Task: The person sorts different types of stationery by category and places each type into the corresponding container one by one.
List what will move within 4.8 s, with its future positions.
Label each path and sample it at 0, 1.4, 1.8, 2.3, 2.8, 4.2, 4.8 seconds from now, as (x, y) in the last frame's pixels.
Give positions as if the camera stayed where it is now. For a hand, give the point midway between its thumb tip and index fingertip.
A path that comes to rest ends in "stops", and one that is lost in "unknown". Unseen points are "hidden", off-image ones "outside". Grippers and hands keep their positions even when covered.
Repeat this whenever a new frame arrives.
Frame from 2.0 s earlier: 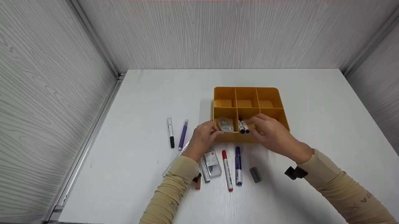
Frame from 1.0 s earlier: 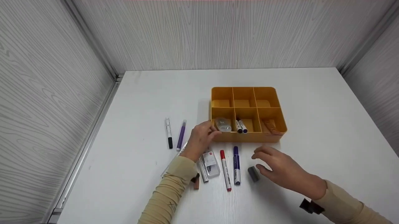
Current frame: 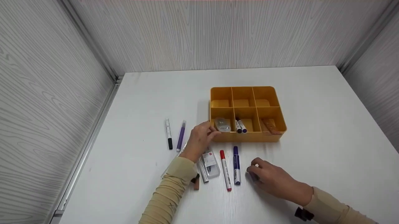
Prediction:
dark gray eraser: (254, 175) (261, 162) (265, 150) (269, 135) (272, 124) hidden hidden
right hand: (248, 172) (255, 159) (260, 147) (265, 134) (267, 121) (263, 98) (262, 101)

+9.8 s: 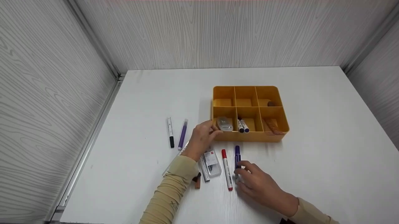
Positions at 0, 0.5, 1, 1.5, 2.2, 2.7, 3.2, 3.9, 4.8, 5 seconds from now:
thick blue marker: (238, 164) (238, 164) (237, 163) (240, 162) (245, 159) (252, 144) (258, 130) (254, 123) (251, 122) (251, 124)
right hand: (233, 175) (232, 177) (235, 176) (236, 175) (243, 177) (248, 162) (253, 144) (251, 132) (247, 127) (246, 125)

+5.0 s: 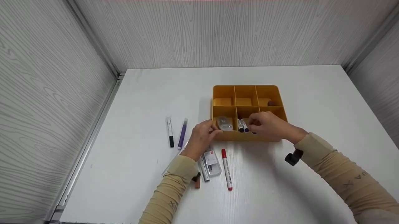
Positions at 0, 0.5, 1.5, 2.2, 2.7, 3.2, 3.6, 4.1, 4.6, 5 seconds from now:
right hand: (246, 125) (243, 122) (243, 119) (243, 128) (239, 144) (231, 159) (224, 168) (222, 172) (223, 170) (226, 167)

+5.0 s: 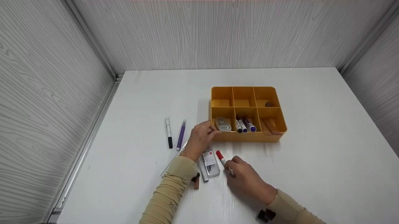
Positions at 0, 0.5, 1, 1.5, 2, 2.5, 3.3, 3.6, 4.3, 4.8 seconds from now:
white marker with red cap: (226, 165) (229, 163) (233, 159) (238, 149) (249, 131) (255, 124) (258, 121) (257, 121) (252, 122) hidden
right hand: (225, 168) (228, 167) (234, 163) (239, 155) (249, 138) (255, 131) (259, 125) (257, 125) (255, 126) (249, 124)

